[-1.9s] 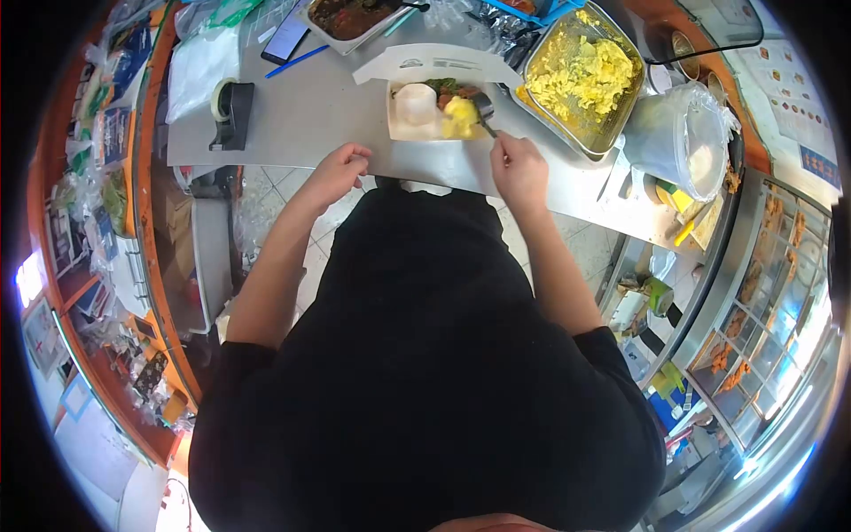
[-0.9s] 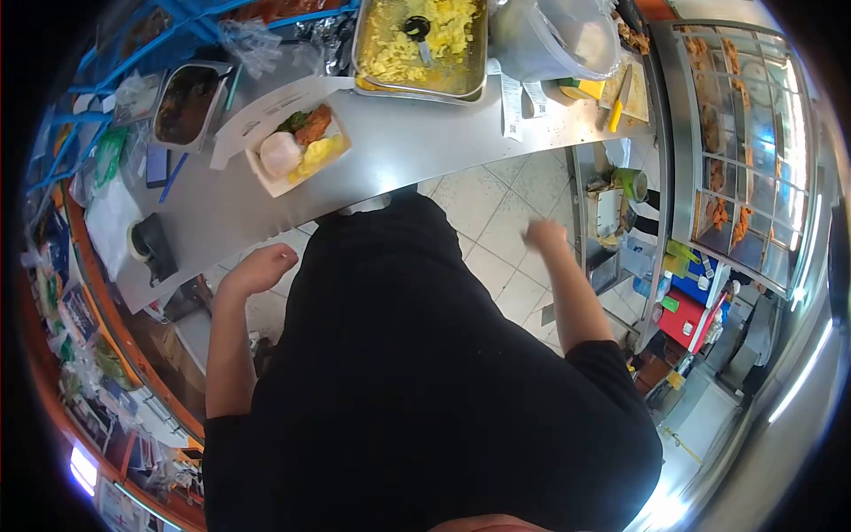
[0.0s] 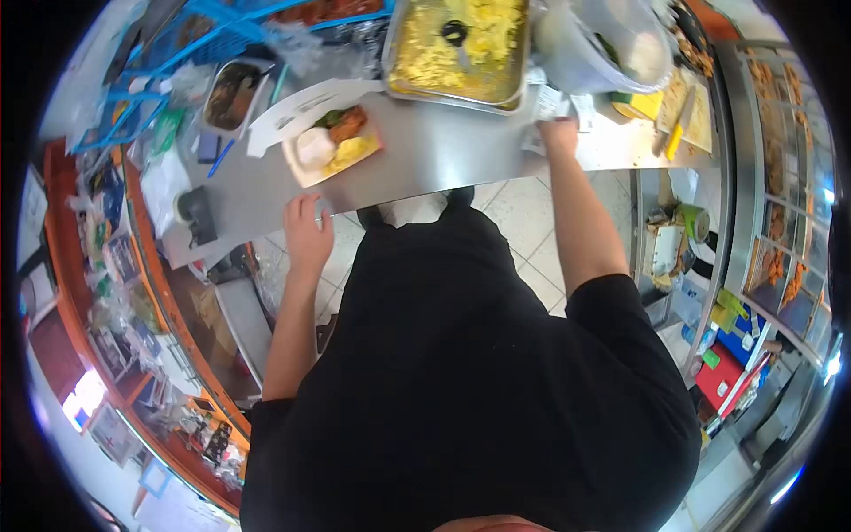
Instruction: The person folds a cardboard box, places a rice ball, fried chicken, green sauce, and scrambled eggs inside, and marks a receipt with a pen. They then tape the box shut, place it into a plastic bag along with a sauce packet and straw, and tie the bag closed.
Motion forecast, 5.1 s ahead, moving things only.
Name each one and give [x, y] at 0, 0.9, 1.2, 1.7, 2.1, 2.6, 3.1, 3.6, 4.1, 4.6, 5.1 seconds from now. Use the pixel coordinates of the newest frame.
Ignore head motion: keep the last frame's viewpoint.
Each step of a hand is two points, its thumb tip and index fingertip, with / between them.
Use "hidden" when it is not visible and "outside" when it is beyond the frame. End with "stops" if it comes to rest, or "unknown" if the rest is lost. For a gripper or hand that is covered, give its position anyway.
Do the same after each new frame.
printed paper receipt: [543, 117] [336, 214] [321, 200] stops
orange sauce packet: hidden hidden hidden hidden [306, 34] [305, 131] [305, 131] [305, 131] hidden hidden hidden
blue pen: [221, 157] [221, 157] [221, 157] [221, 157] [221, 157] [226, 153] [309, 258] [353, 218] [350, 171] [340, 183] [348, 191]
left hand: [324, 208]/[317, 192] [304, 190]/[305, 187] [287, 215]/[285, 193] [293, 298]/[292, 295] [266, 267]/[267, 264] [219, 171]/[212, 162] [296, 267]/[294, 259] [315, 204]/[319, 182] [318, 201]/[309, 174] stops
right hand: [536, 120]/[558, 119] [339, 198]/[345, 202] [309, 66]/[328, 64] outside [272, 30]/[290, 10] [319, 200]/[328, 176] [330, 288]/[317, 261] [343, 204]/[339, 204] [329, 173]/[333, 168] [324, 182]/[324, 177] [331, 188]/[332, 183]

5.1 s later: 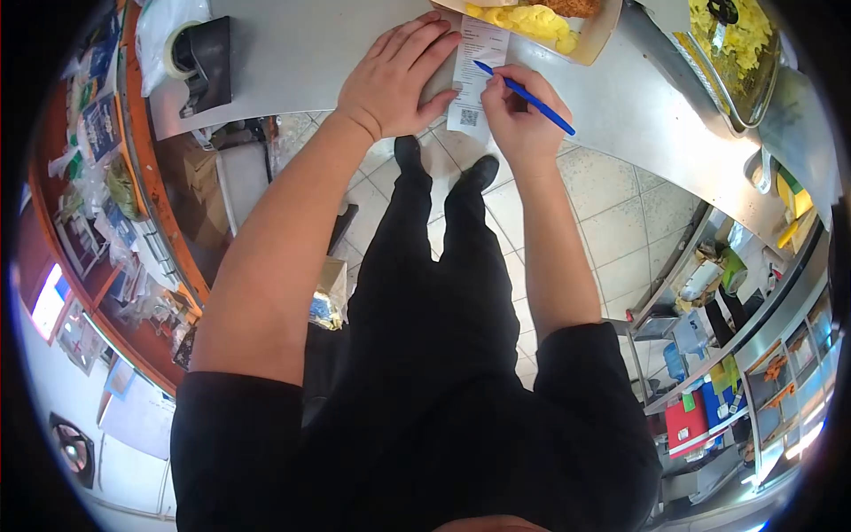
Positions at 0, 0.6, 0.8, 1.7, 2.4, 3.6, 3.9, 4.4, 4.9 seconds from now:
cardboard takeaway box: [539, 19] [539, 19] [539, 19] [539, 19] [539, 19] [514, 13] [516, 7] [518, 19] [517, 18]
blue pen: [524, 96] [512, 101] [517, 103] [520, 113] [515, 113] [636, 107] stops
right hand: [492, 76]/[500, 70] [481, 81]/[488, 78] [484, 82]/[491, 79] [480, 94]/[487, 89] [479, 96]/[485, 90] [569, 24]/[600, 19] [581, 13]/[603, 6] [562, 34]/[613, 21] [554, 64]/outside

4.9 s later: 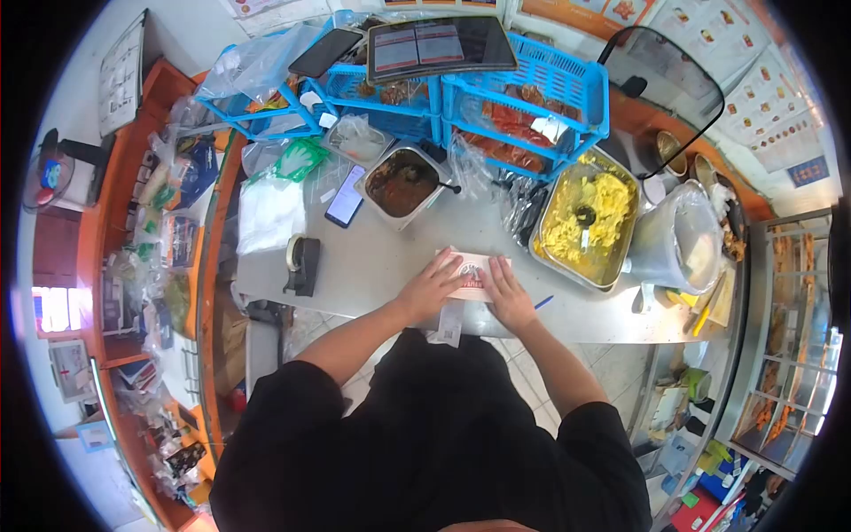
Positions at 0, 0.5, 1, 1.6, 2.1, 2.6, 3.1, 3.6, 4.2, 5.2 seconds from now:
cardboard takeaway box: [469, 277] [458, 276] [455, 276] [457, 275] [466, 276] [467, 277] [465, 276] [407, 287] [345, 291] [345, 291]
printed paper receipt: [451, 322] [451, 322] [451, 322] [451, 322] [451, 322] [451, 309] [447, 304] [345, 277] [350, 285] [353, 289]
left hand: [452, 295]/[469, 274] [431, 287]/[437, 259] [294, 272]/[295, 278] [289, 307]/[285, 307] [456, 306]/[459, 310] [460, 300]/[457, 301] [448, 342]/[455, 314] [339, 308]/[339, 287] [346, 337]/[344, 311] [278, 299]/[283, 300]
right hand: [488, 297]/[480, 267] [477, 301]/[470, 272] [476, 301]/[466, 275] [475, 301]/[467, 274] [474, 304]/[471, 274] [483, 301]/[460, 287] [471, 295]/[466, 264] [401, 310]/[417, 279] [358, 319]/[354, 303] unknown

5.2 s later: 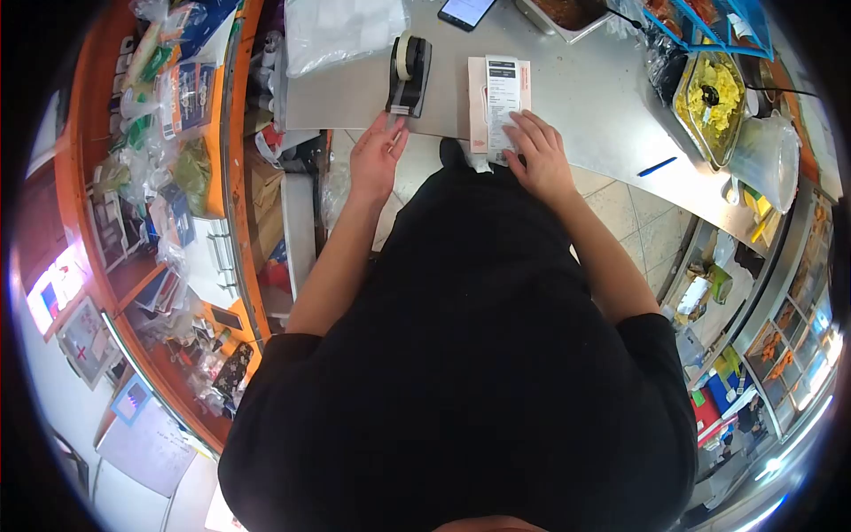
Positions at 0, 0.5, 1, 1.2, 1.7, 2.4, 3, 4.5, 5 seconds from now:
cardboard takeaway box: [499, 105] [499, 105] [499, 105] [499, 105] [499, 105] [499, 105] [499, 105] hidden [626, 114]
printed paper receipt: [501, 105] [501, 107] [503, 106] [503, 106] [507, 110] [509, 111] [524, 106] hidden [635, 115]
strip of clear tape: hidden hidden [395, 116] [393, 138] [508, 99] hidden hidden hidden hidden
clear plastic carrier bag: [343, 29] [343, 29] [343, 29] [343, 29] [343, 29] [343, 29] [343, 29] hidden outside
left hand: [382, 120]/[390, 121] [399, 121]/[406, 136] [388, 112]/[380, 121] [384, 134]/[376, 142] [514, 95]/[496, 95] [488, 119]/[496, 88] [356, 29]/[357, 17] unknown

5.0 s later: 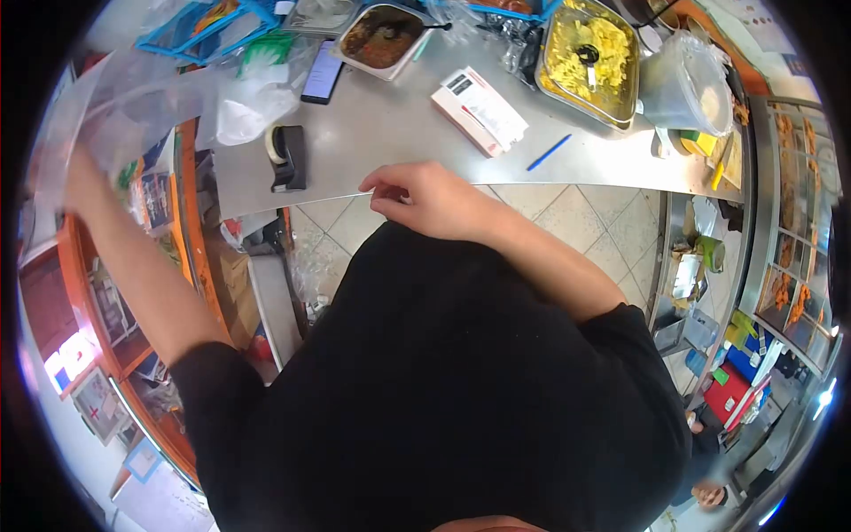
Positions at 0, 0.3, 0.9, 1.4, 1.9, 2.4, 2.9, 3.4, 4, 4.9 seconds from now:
clear plastic carrier bag: [126, 113] [342, 220] [403, 250] [404, 201] [330, 262] [296, 241] [376, 181] [472, 196] [406, 201] [341, 161]
left hand: [79, 129]/[73, 124] [353, 172]/[370, 172] [406, 237]/[405, 231] [359, 222]/[378, 221] [285, 259]/[301, 257] [289, 265]/[302, 256] [408, 194]/[408, 200] [492, 162]/[506, 174] [334, 192]/[336, 175] [263, 145]/[260, 157]
right hand: [381, 200]/[366, 175] [434, 199]/[431, 142] [384, 186]/[375, 172] [383, 240]/[408, 239] [311, 272]/[334, 280] [298, 276]/[320, 265] [435, 246]/[456, 230] [518, 201]/[504, 204] [449, 164]/[449, 173] [388, 162]/[410, 141]

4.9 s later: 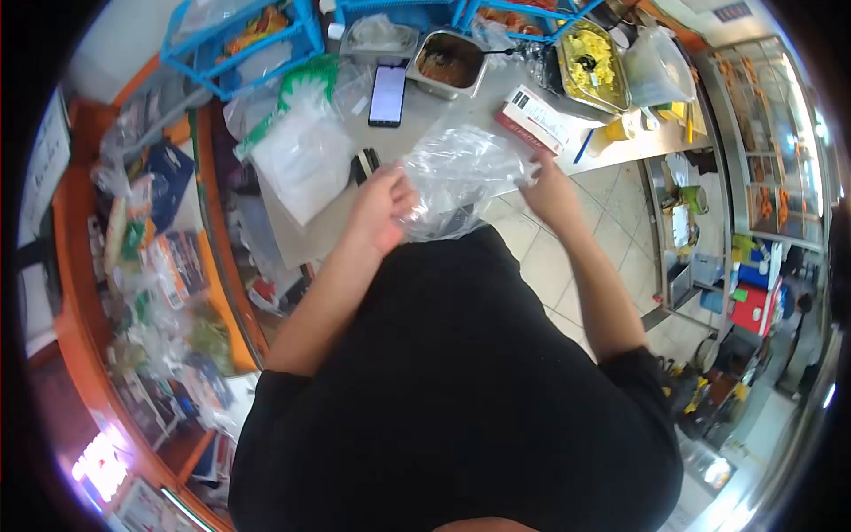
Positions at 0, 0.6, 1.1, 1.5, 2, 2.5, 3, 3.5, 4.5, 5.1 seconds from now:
cardboard takeaway box: [535, 122] [535, 122] [535, 122] [535, 122] [535, 122] [535, 122] [535, 122] [535, 122] [523, 143] [511, 123]
clear plastic carrier bag: [459, 176] [413, 112] [485, 168] [479, 143] [455, 139] [458, 128] [492, 155] [498, 171] [468, 168] [481, 153]
small clear-wrapped utensil packet: hidden hidden hidden hidden hidden [289, 32] [450, 151] [503, 177] hidden hidden
left hand: [401, 157]/[401, 169] [401, 211]/[406, 215] [421, 218]/[421, 215] [376, 123]/[354, 138] [280, 40]/[276, 35] [291, 48]/[282, 48] [469, 179]/[464, 166] [444, 173]/[438, 179] [466, 131]/[457, 126] [459, 134]/[453, 127]
right hand: [516, 168]/[530, 148] [554, 188]/[557, 192] [552, 181]/[560, 176] [536, 141]/[554, 140] [520, 146]/[538, 146] [522, 132]/[541, 134] [537, 155]/[550, 157] [558, 121]/[562, 109] [537, 180]/[554, 99] [499, 158]/[527, 111]

